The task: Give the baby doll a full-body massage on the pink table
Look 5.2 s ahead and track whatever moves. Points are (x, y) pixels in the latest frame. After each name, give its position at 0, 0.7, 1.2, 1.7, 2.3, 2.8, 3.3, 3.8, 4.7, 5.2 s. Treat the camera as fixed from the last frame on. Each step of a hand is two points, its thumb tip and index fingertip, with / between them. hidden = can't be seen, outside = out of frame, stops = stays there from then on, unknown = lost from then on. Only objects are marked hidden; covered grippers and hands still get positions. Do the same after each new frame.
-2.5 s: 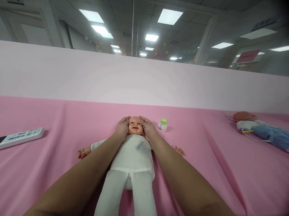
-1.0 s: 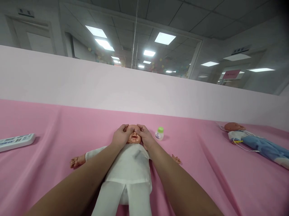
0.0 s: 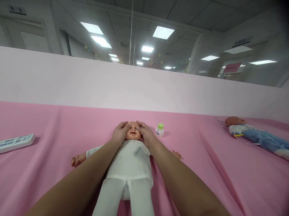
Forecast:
left hand: (130, 125)/(129, 123) (127, 125)/(128, 122) (131, 125)/(129, 123) (130, 127)/(128, 124) (127, 126)/(128, 125) (128, 125)/(128, 126) (128, 125)/(129, 125) (129, 132)/(128, 126) (124, 130)/(123, 126) (130, 134)/(126, 126)
right hand: (136, 128)/(137, 122) (137, 128)/(136, 121) (135, 125)/(136, 122) (135, 128)/(136, 122) (137, 125)/(136, 122) (137, 129)/(137, 122) (136, 129)/(136, 121) (133, 132)/(135, 124) (138, 130)/(136, 125) (130, 138)/(137, 125)

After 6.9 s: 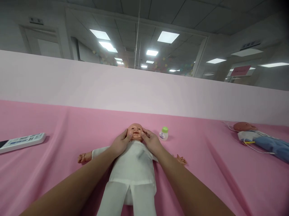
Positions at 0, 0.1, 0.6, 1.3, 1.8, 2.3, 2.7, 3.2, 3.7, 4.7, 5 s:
left hand: (132, 132)/(131, 129) (135, 135)/(134, 130) (132, 133)/(133, 129) (136, 137)/(133, 130) (130, 132)/(132, 130) (136, 137)/(133, 131) (131, 130)/(132, 132) (134, 134)/(133, 131) (129, 133)/(131, 134) (166, 120)/(164, 126) (163, 120)/(166, 125)
right hand: (141, 133)/(141, 128) (137, 136)/(141, 127) (140, 135)/(141, 128) (135, 140)/(142, 129) (142, 134)/(141, 129) (137, 139)/(141, 129) (144, 131)/(141, 130) (139, 136)/(141, 129) (144, 133)/(142, 132) (166, 133)/(163, 124) (165, 133)/(163, 125)

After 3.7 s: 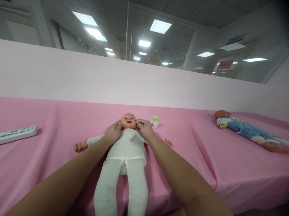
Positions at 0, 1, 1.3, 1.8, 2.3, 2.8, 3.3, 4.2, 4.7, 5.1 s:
left hand: (121, 122)/(124, 124) (155, 110)/(153, 115) (153, 110)/(155, 115) (121, 111)/(129, 115) (109, 120)/(124, 122) (99, 119)/(117, 118) (90, 118)/(111, 116) (90, 118)/(111, 118) (123, 140)/(125, 126) (124, 140)/(124, 126)
right hand: (136, 121)/(134, 121) (155, 122)/(153, 114) (155, 122)/(153, 115) (154, 121)/(155, 114) (113, 144)/(111, 127) (99, 164)/(99, 136) (100, 163)/(101, 134) (93, 190)/(98, 137) (126, 167)/(121, 135) (129, 165)/(123, 140)

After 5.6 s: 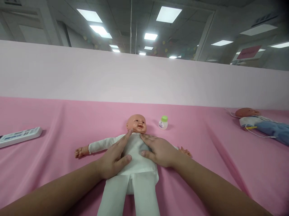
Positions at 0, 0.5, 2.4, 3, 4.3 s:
right hand: (141, 153)/(140, 135) (146, 148)/(146, 142) (143, 150)/(144, 139) (145, 149)/(144, 139) (142, 153)/(141, 135)

